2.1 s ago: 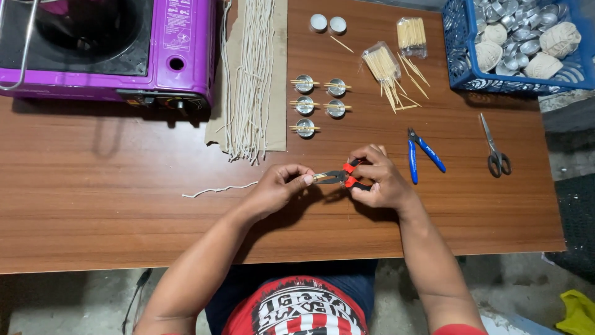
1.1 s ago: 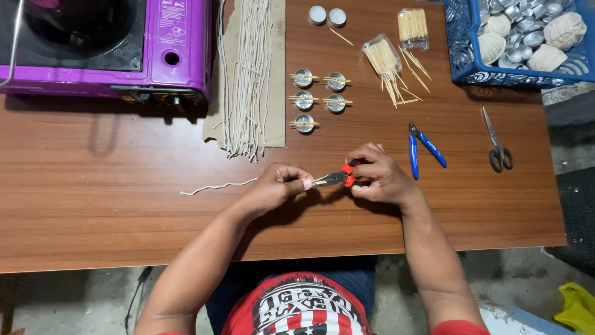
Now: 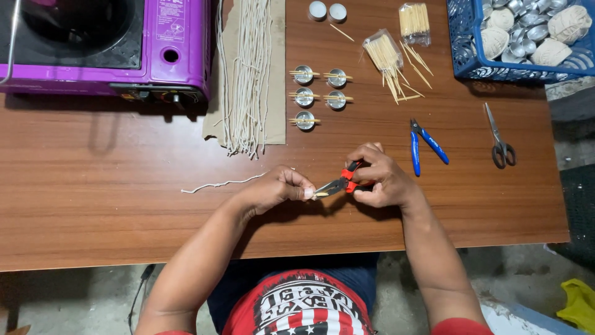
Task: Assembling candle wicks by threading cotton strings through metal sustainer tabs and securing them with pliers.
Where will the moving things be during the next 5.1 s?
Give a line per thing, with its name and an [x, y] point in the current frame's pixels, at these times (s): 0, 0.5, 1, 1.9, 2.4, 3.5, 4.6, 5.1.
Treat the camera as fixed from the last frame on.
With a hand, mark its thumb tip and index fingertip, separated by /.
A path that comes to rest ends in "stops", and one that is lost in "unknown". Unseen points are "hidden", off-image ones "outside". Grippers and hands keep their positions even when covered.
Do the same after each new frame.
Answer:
red and black needle-nose pliers: [347, 181] [345, 184] [344, 186] [345, 189] [348, 176] [344, 168] stops
pair of wooden toothpicks: [316, 195] [316, 200] [314, 204] [313, 208] [314, 181] [312, 160] stops
left hand: [313, 197]/[316, 196] [313, 201]/[314, 201] [311, 204]/[313, 204] [309, 207]/[312, 207] [314, 183]/[315, 182] [305, 159]/[309, 156] stops
right hand: [351, 190]/[354, 185] [349, 192]/[353, 187] [349, 193]/[353, 189] [349, 194]/[355, 191] [350, 189]/[357, 183] [344, 180]/[349, 176] stops

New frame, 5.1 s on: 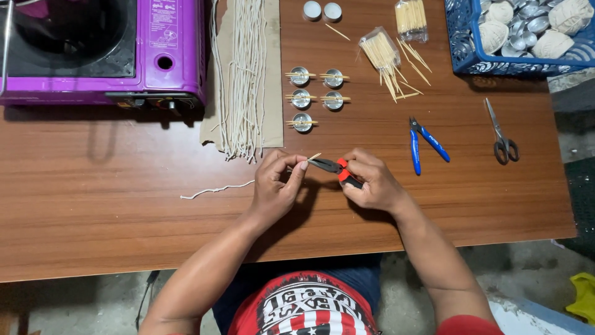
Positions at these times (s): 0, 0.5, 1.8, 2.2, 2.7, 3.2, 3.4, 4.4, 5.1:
pair of wooden toothpicks: [310, 159] [315, 182] [313, 171] [311, 162] [311, 160] [310, 158] [311, 161] [313, 165] [305, 156]
left hand: [303, 164]/[305, 159] [313, 187]/[316, 187] [311, 173]/[313, 172] [306, 166]/[307, 162] [305, 166]/[306, 162] [305, 165]/[305, 161] [307, 166]/[308, 162] [311, 167]/[312, 164] [301, 160]/[302, 155]

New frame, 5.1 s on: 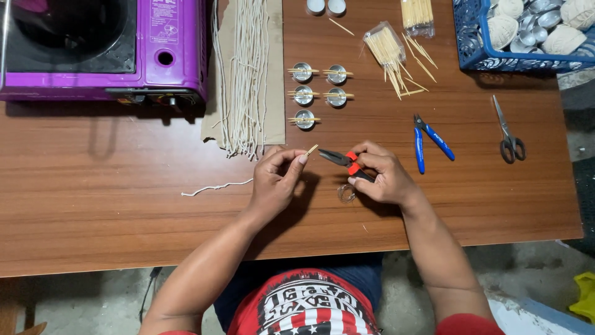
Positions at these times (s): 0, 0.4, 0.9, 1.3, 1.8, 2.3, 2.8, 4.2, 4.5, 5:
red and black needle-nose pliers: [351, 164] [345, 166] [344, 168] [346, 170] [346, 168] [349, 170] [355, 177] [365, 164] [454, 108] [464, 119]
pair of wooden toothpicks: [308, 154] [312, 155] [312, 156] [313, 158] [314, 157] [316, 161] [320, 181] [316, 173] [314, 161] [316, 165]
left hand: [303, 157]/[305, 152] [307, 159]/[308, 155] [307, 160]/[308, 156] [308, 161]/[310, 159] [309, 162]/[310, 158] [310, 165]/[312, 161] [319, 187]/[321, 187] [315, 176]/[317, 178] [313, 166]/[315, 163] [312, 166]/[315, 169]
right hand: [351, 181]/[359, 175] [344, 182]/[353, 178] [345, 184]/[356, 181] [347, 184]/[358, 183] [347, 185]/[356, 181] [351, 186]/[359, 181] [357, 188]/[367, 185] [367, 180]/[375, 173] [441, 122]/[457, 122] [450, 127]/[463, 130]

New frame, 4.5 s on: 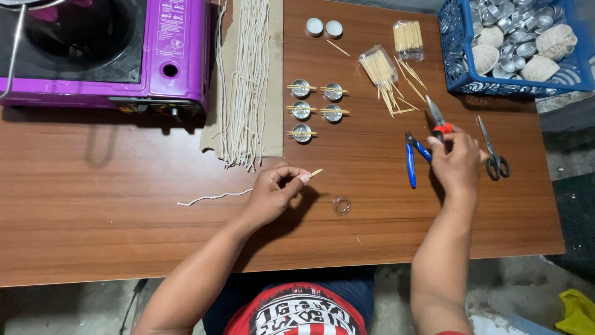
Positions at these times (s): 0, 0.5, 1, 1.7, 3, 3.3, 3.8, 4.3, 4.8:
red and black needle-nose pliers: [443, 128] [452, 139] stops
pair of wooden toothpicks: [311, 175] [313, 179] [316, 184] [310, 185] [310, 186] [311, 184] [318, 187] stops
left hand: [310, 180]/[312, 177] [308, 179]/[311, 182] [307, 189]/[311, 187] [311, 191]/[310, 186] [309, 193]/[312, 185] [307, 189]/[310, 185] [311, 189]/[314, 185] stops
right hand: [430, 141]/[445, 141] [439, 146]/[451, 149] [331, 184]/[327, 177] [325, 186]/[325, 184] [329, 187]/[327, 185] [328, 188]/[326, 182] [322, 189]/[319, 185] [319, 192]/[318, 188] [327, 191]/[322, 190]

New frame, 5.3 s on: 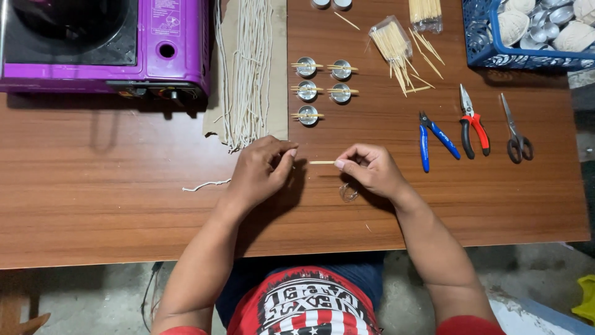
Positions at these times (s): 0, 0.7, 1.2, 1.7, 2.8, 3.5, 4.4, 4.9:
pair of wooden toothpicks: [327, 163] [335, 150] [335, 150] [334, 156] [329, 162] [329, 170] [328, 174] [327, 178]
short white wick piece: hidden [293, 166] [297, 154] [309, 153] [312, 163] [319, 172] [323, 178] [325, 178]
left hand: [294, 153]/[298, 145] [289, 166]/[285, 163] [293, 159]/[291, 156] [308, 158]/[299, 143] [313, 163]/[299, 156] [318, 175]/[298, 164] [320, 178]/[305, 164] [320, 179]/[303, 165]
right hand: [339, 165]/[338, 162] [346, 152]/[345, 149] [345, 152]/[343, 148] [342, 157]/[341, 157] [339, 162]/[338, 163] [339, 170]/[337, 169] [335, 174]/[334, 174] [332, 177]/[331, 175]

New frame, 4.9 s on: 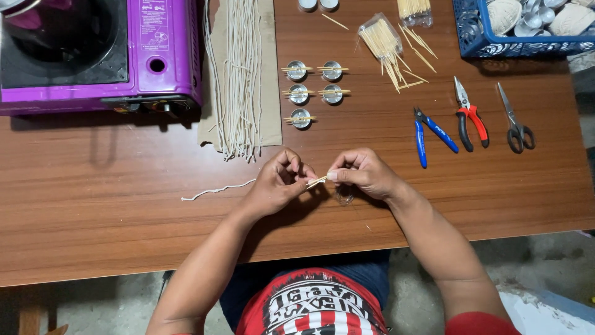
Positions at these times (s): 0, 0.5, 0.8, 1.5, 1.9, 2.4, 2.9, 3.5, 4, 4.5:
pair of wooden toothpicks: [322, 180] [322, 166] [321, 165] [317, 168] stops
short white wick piece: [319, 181] [315, 169] [313, 166] [313, 169] [314, 170] [314, 171] [315, 171] [313, 168] [313, 169] [317, 172]
left hand: [314, 182]/[296, 169] [310, 171]/[310, 166] [307, 169]/[307, 166] [310, 172]/[307, 170] [311, 171]/[307, 171] [312, 173]/[309, 171] [313, 173]/[310, 170] [310, 171]/[306, 168] [310, 172]/[308, 169] [315, 174]/[311, 171]
right hand: [327, 179]/[326, 177] [330, 166]/[329, 165] [331, 165]/[329, 163] [329, 167]/[327, 166] [328, 167]/[326, 167] [327, 168]/[326, 168] [325, 169]/[324, 168] [329, 171]/[327, 163] [326, 169]/[327, 170] [323, 171]/[320, 170]

